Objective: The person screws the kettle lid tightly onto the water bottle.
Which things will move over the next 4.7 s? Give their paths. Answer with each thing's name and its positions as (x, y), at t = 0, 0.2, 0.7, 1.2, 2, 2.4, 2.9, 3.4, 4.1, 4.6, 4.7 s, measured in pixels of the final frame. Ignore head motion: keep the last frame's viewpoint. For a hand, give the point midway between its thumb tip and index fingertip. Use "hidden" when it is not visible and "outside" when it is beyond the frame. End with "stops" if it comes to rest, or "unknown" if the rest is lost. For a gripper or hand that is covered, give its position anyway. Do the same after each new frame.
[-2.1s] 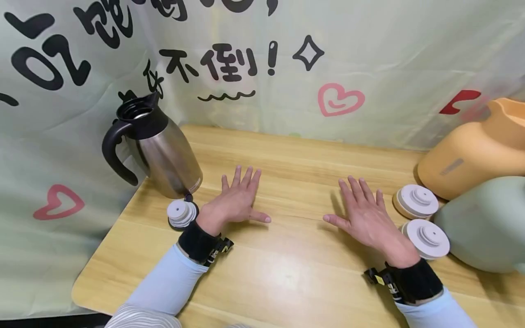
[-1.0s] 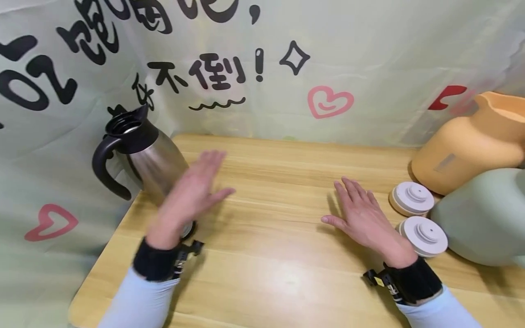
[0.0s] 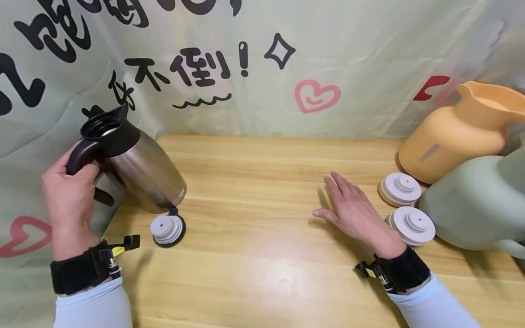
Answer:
stainless steel thermos jug with black handle: (141, 164) (141, 164) (160, 159) (198, 158) (279, 161) (283, 161) stops
left hand: (94, 153) (93, 154) (117, 147) (163, 141) (257, 134) (264, 135) (268, 136) (264, 143) (263, 149) (189, 201) (182, 211)

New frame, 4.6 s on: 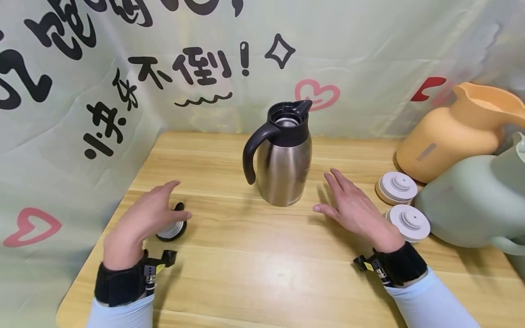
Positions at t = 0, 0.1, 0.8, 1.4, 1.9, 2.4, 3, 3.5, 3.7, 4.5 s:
black thermos lid with white stopper: (171, 227) (171, 227) (232, 216) (304, 201) (314, 192) (323, 173) (316, 90) (287, 107) (288, 109) (284, 115)
left hand: (191, 197) (183, 206) (231, 217) (304, 202) (317, 193) (308, 174) (269, 153) (278, 170) (281, 174) (291, 175)
right hand: (327, 190) (326, 190) (325, 191) (314, 204) (320, 196) (333, 174) (322, 87) (293, 105) (294, 107) (293, 121)

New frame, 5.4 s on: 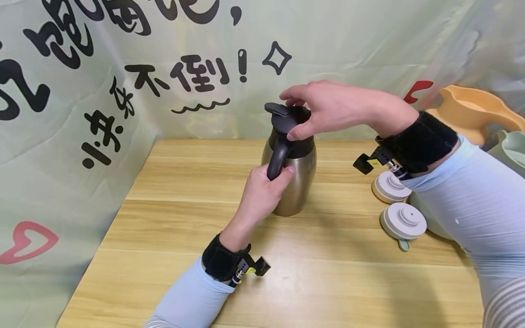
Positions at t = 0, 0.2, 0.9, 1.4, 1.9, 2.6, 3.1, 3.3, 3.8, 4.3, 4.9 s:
right hand: (289, 118) (289, 119) (291, 117) (292, 117) (292, 122) (295, 129) (297, 125) (295, 124) (306, 125) (311, 127) (305, 134)

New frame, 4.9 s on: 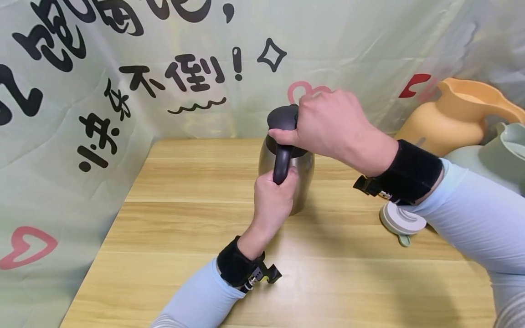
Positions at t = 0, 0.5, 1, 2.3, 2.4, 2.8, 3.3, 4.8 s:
left hand: (297, 180) (299, 182) (305, 185) (307, 182) (307, 182) (307, 181) (306, 180) (298, 186)
right hand: (300, 132) (298, 129) (299, 130) (285, 122) (285, 124) (290, 123) (291, 128) (277, 132)

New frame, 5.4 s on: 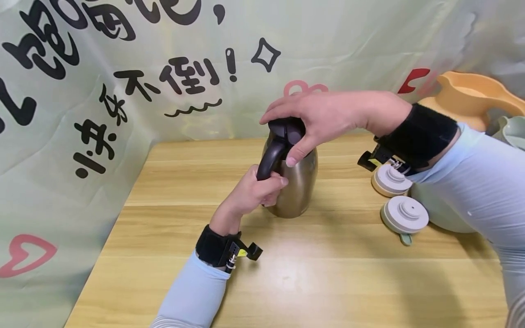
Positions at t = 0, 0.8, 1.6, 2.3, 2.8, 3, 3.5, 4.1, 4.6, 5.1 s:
stainless steel thermos jug with black handle: (290, 170) (292, 168) (291, 166) (288, 164) (285, 165) (275, 162) (227, 152) (166, 145) (141, 144) (139, 143)
black thermos lid with white stopper: (286, 128) (284, 127) (284, 124) (288, 119) (285, 119) (273, 115) (211, 106) (135, 103) (105, 103) (102, 101)
left hand: (280, 190) (295, 182) (307, 179) (304, 181) (301, 178) (288, 174) (231, 155) (157, 146) (125, 147) (113, 144)
right hand: (278, 142) (273, 132) (272, 127) (291, 111) (298, 116) (314, 114) (319, 155) (309, 184) (304, 194) (305, 196)

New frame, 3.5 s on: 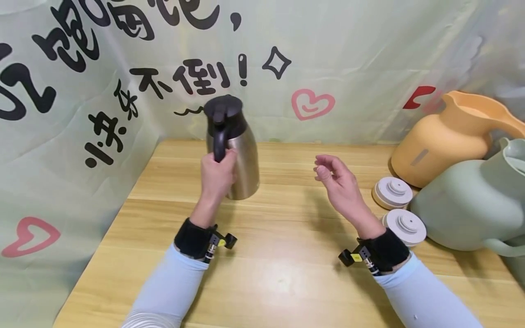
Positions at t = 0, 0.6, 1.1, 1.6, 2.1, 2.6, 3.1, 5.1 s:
stainless steel thermos jug with black handle: (235, 152) (176, 142) (151, 140) stops
black thermos lid with white stopper: (223, 108) (150, 100) (121, 98) stops
left hand: (238, 156) (167, 143) (136, 141) (124, 138) (118, 134) (165, 149) (240, 186) (251, 201)
right hand: (323, 162) (311, 189) (306, 200) (307, 202) (308, 202) (317, 199) (357, 183) unknown

